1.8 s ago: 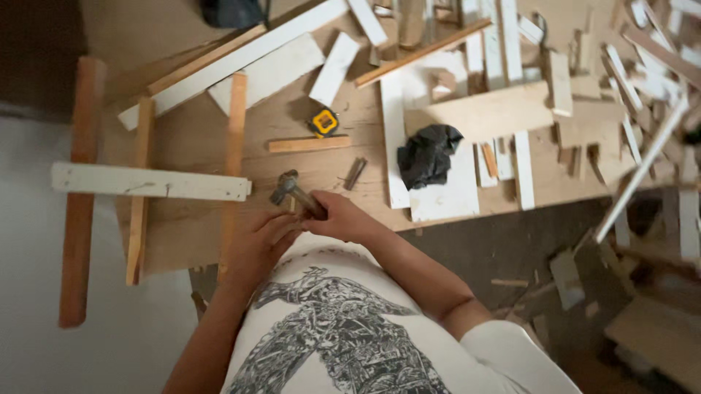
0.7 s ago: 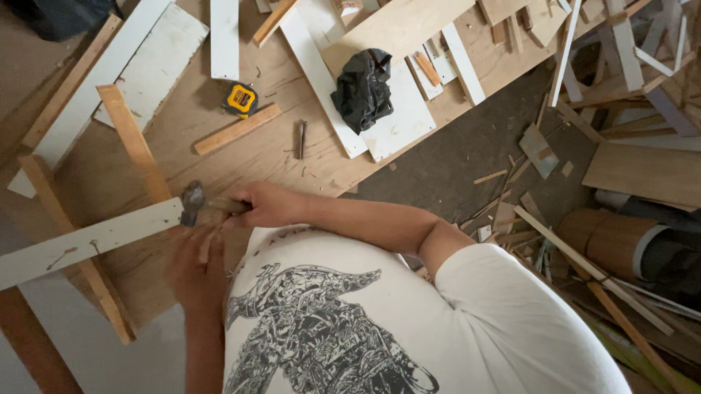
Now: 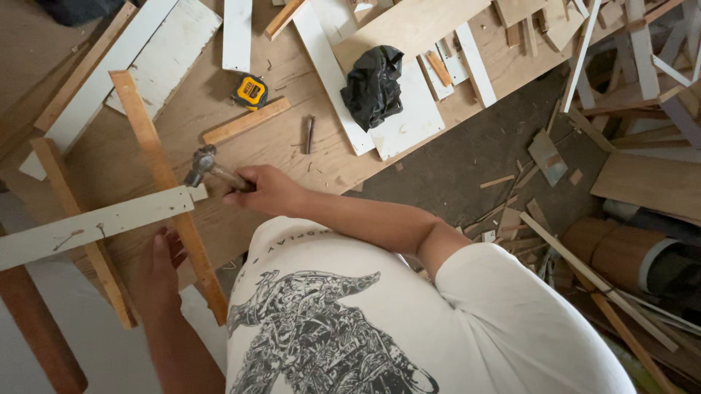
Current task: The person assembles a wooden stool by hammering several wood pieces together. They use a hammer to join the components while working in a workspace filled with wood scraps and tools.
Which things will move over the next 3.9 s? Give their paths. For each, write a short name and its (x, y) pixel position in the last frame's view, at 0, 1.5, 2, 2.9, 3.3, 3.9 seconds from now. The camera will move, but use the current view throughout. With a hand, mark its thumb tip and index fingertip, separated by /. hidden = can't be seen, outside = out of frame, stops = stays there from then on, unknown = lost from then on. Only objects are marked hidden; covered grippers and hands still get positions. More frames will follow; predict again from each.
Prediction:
hammer with wooden handle: (219, 173) (171, 168) (174, 169) (172, 206) (172, 221) (202, 196)
partly built wooden stool frame: (96, 228) (89, 231) (82, 237) (61, 249) (61, 249) (76, 244)
left hand: (156, 240)/(166, 230) (163, 211)/(178, 202) (169, 225)/(153, 226) (187, 255)/(148, 237) (171, 251)/(159, 231) (153, 224)/(162, 212)
right hand: (228, 201)/(234, 196) (183, 189)/(187, 183) (190, 196)/(195, 190) (173, 227)/(175, 218) (181, 239)/(177, 230) (227, 202)/(201, 185)

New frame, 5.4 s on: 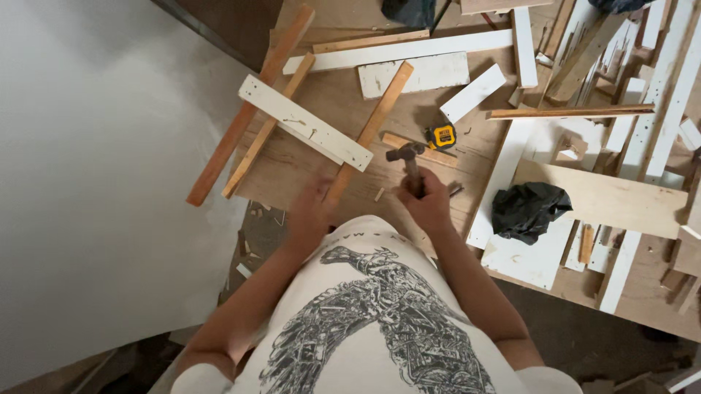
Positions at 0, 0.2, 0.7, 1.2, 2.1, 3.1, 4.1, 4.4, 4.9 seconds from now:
hammer with wooden handle: (411, 165) (392, 159) (400, 143) (369, 134) (368, 132) (378, 130) (391, 118) (408, 141) (391, 156)
left hand: (333, 198)/(322, 163) (377, 218)/(370, 161) (381, 207)/(376, 160) (351, 160)/(351, 152) (361, 154)/(360, 149) stops
right hand: (396, 190)/(405, 173) (379, 186)/(387, 173) (391, 164)/(395, 163) (369, 154)/(378, 155) (367, 152)/(375, 151) (365, 157)/(375, 150) (384, 140)/(386, 137) (405, 164)/(403, 159) (398, 177)/(400, 157)

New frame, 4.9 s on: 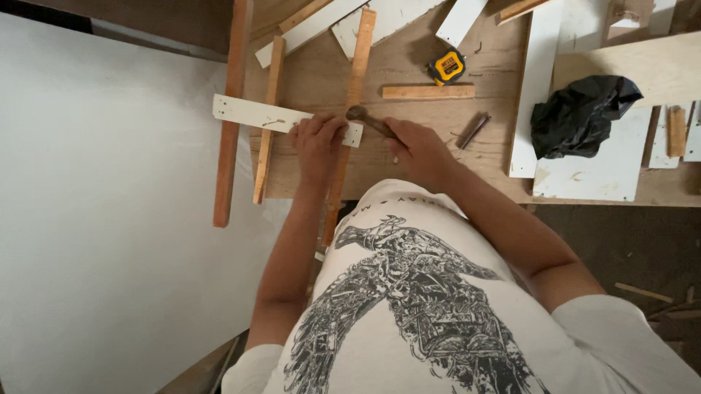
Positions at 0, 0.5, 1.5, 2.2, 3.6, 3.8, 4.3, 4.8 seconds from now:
hammer with wooden handle: (373, 124) (368, 132) (384, 122) (375, 126) (397, 116) (397, 124) (391, 120) (392, 128)
left hand: (345, 128)/(342, 122) (345, 131)/(343, 121) (343, 126)/(340, 122) (346, 130)/(346, 121) (333, 135)/(324, 129) (320, 140)/(316, 140) (334, 118)/(360, 141) (334, 125)/(354, 155)
right hand: (387, 143)/(383, 120) (387, 150)/(381, 126) (395, 141)/(392, 120) (389, 146)/(386, 123) (408, 136)/(407, 113) (408, 145)/(403, 123) (401, 144)/(397, 117) (400, 148)/(394, 126)

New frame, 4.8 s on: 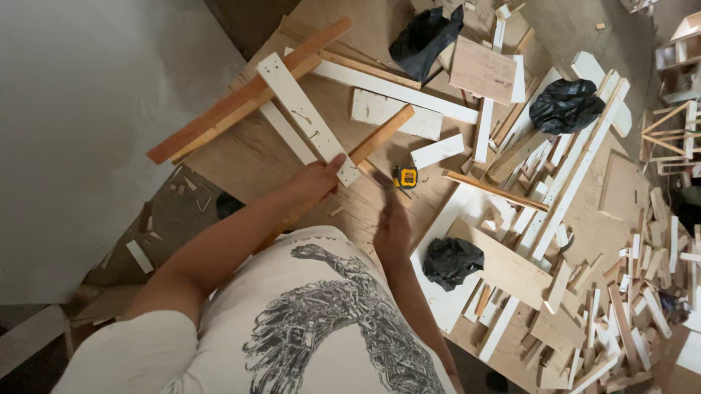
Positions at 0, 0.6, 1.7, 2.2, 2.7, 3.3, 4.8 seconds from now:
hammer with wooden handle: (388, 192) (413, 201) (403, 205) (386, 189) (426, 217) (400, 196) (410, 219)
right hand: (383, 209)/(391, 191) (395, 211)/(397, 204) (388, 209)/(397, 190) (389, 215)/(395, 199) (401, 225)/(411, 213) (395, 218)/(400, 203) (395, 228)/(400, 210)

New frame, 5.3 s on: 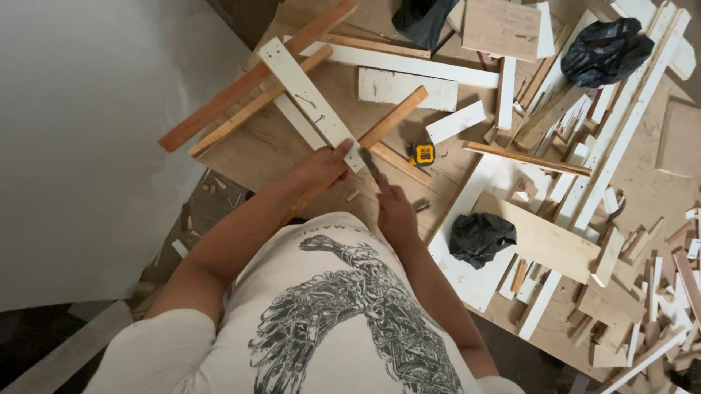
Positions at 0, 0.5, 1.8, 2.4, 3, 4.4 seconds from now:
hammer with wooden handle: (373, 170) (417, 175) (373, 165) (392, 174) (436, 180) (443, 196)
right hand: (384, 199)/(387, 176) (402, 197)/(406, 187) (387, 197)/(387, 180) (392, 196)/(392, 178) (416, 199)/(432, 180) (425, 202)/(427, 193)

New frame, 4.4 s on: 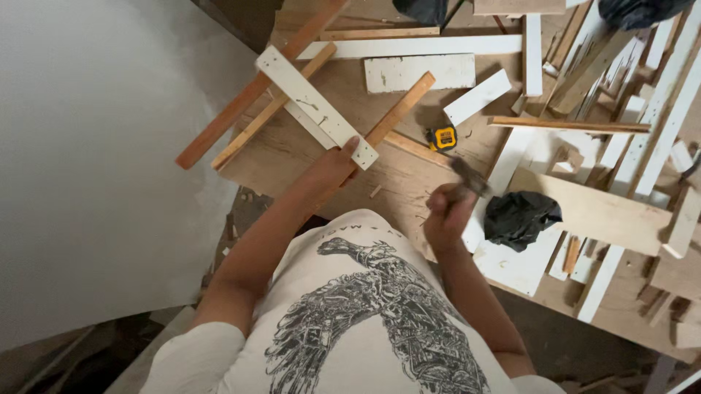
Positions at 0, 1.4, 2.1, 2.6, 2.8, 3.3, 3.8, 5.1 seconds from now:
hammer with wooden handle: (462, 184) (410, 187) (408, 194) stops
partly built wooden stool frame: (313, 109) (285, 108) (254, 129) (221, 78) (253, 76) (277, 94) (276, 99) (262, 107)
left hand: (356, 141)/(351, 177) (319, 174)/(308, 161) (248, 173)/(238, 185) (109, 163)/(148, 156) (173, 153)/(192, 148) (213, 152)/(234, 152) (202, 140)/(220, 137) (309, 232)/(309, 225)
right hand: (441, 194)/(442, 184) (408, 201)/(414, 182) (303, 166)/(300, 163) (295, 133)/(309, 100) (316, 137)/(341, 94) (328, 158)/(357, 135) (338, 179)/(358, 158) (507, 129)/(516, 107)

